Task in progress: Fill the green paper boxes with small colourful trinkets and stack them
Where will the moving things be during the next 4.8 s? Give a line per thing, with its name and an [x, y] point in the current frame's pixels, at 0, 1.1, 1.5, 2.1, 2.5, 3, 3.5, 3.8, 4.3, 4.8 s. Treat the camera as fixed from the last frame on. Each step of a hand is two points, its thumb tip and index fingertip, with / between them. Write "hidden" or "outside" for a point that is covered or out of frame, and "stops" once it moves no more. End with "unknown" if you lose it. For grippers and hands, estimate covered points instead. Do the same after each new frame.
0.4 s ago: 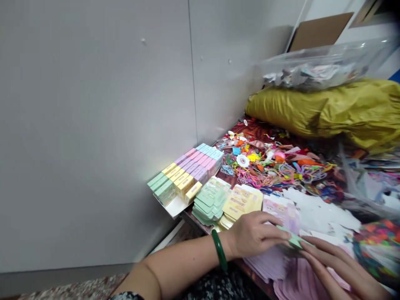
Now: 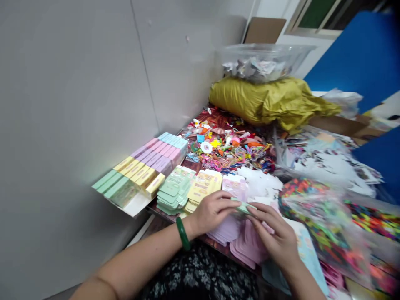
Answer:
green paper box: [242, 209] [144, 198] [119, 192] [124, 193] stops
green paper box: [176, 182] [176, 182] [176, 182] [176, 182] [186, 183] [198, 198] [245, 238] [259, 230] [244, 218] [235, 234]
left hand: [236, 210]/[242, 205] [139, 202]/[138, 190] [116, 204]/[119, 195] [165, 201]/[166, 189] [190, 187]/[180, 169] [197, 190]/[200, 183] [250, 273]/[271, 258] [276, 240]/[274, 216] [257, 211]/[235, 175] [250, 206]/[241, 186]

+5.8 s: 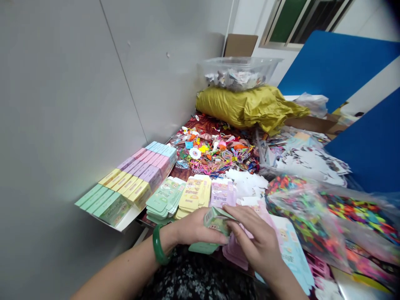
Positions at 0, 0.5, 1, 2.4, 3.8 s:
green paper box: [212, 229] [220, 231] [223, 233] [214, 231] [242, 238]
left hand: [230, 242]/[233, 230] [228, 245]/[233, 234] [222, 250]/[224, 243] [227, 241]/[235, 232] [224, 222]/[235, 218]
right hand: [230, 227]/[222, 209] [224, 237]/[220, 214] [233, 237]/[223, 229] [230, 229]/[222, 216] [224, 210]/[221, 214]

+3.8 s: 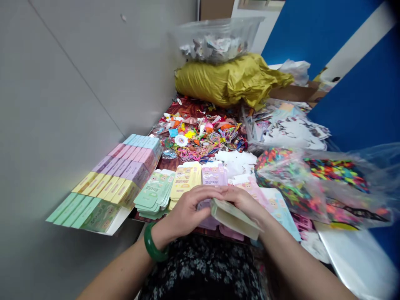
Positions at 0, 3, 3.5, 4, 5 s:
green paper box: [234, 219] [209, 191] [214, 213] [215, 209] [214, 206]
left hand: [216, 207]/[226, 201] [194, 192]/[200, 185] [205, 204]/[217, 190] [215, 220]/[211, 184] [207, 218]/[212, 185]

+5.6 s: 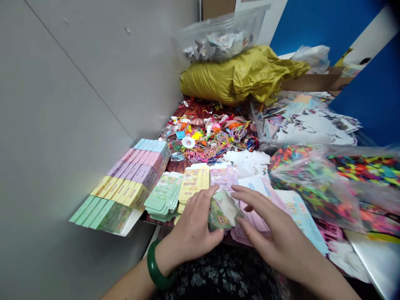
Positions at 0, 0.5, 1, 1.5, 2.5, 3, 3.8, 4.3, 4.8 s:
green paper box: [223, 211] [224, 211] [224, 210] [217, 204] [219, 204] [219, 216] [220, 204] [219, 205] [218, 199]
light blue picture card: [252, 185] [252, 185] [252, 185] [252, 185] [269, 191] [281, 196] hidden hidden hidden
left hand: [217, 227]/[220, 188] [218, 223]/[221, 188] [220, 224]/[223, 190] [221, 215]/[212, 181] [212, 212]/[214, 201] [208, 213]/[216, 205] [214, 216]/[219, 199] [214, 216]/[218, 200] [214, 209]/[218, 194]
right hand: [243, 219]/[230, 200] [232, 211]/[229, 202] [230, 205]/[228, 207] [230, 218]/[222, 201] [249, 196]/[235, 178] [298, 183]/[301, 163] [261, 165]/[256, 164] [265, 160]/[257, 160] [270, 147]/[266, 153]

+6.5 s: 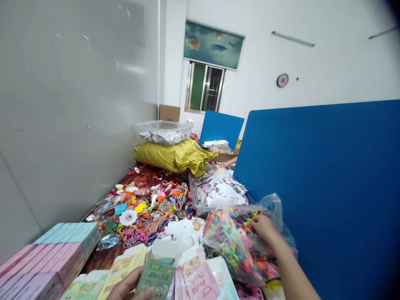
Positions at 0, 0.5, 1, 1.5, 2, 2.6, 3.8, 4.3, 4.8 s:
green paper box: hidden [167, 275] [179, 258] [159, 259] [151, 284] [120, 284] [114, 271] [120, 269] [124, 265]
small packet of colourful beads: hidden [245, 220] [209, 223] hidden hidden hidden hidden hidden hidden
small orange trinket: hidden hidden hidden hidden hidden [142, 222] [149, 211] [147, 205] [123, 247]
right hand: [252, 224]/[255, 230] [242, 211]/[249, 217] [211, 218]/[217, 224] [169, 240]/[165, 242] [153, 216]/[152, 219] [137, 227]/[140, 229] [149, 206]/[145, 210] [149, 202]/[147, 208] [128, 246]/[119, 250]

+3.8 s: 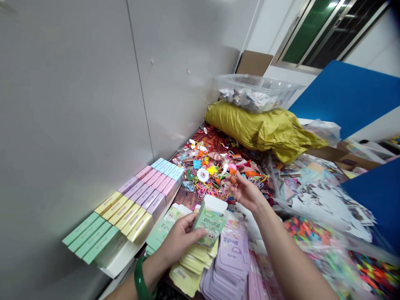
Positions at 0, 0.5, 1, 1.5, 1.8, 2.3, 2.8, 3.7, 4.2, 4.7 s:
green paper box: [210, 223] [213, 222] [218, 223] [217, 225] [217, 226] [222, 230] [226, 233] [249, 253] [252, 260] [255, 259]
small orange trinket: [233, 179] [238, 176] [223, 211] hidden hidden hidden hidden hidden hidden hidden
left hand: [209, 231]/[210, 220] [212, 231]/[213, 220] [217, 232]/[218, 218] [221, 237]/[222, 221] [222, 238]/[222, 224] [228, 245]/[226, 230] [233, 247]/[231, 232] [238, 248]/[244, 234] [250, 269]/[249, 259] [250, 258]/[252, 257]
right hand: [234, 174]/[229, 176] [241, 173]/[237, 178] [230, 214]/[220, 211] [240, 234]/[228, 234] [242, 233]/[223, 229] [239, 226]/[226, 224] [243, 236]/[237, 231] [263, 252]/[255, 252] [265, 272]/[257, 260] [268, 268]/[259, 262]

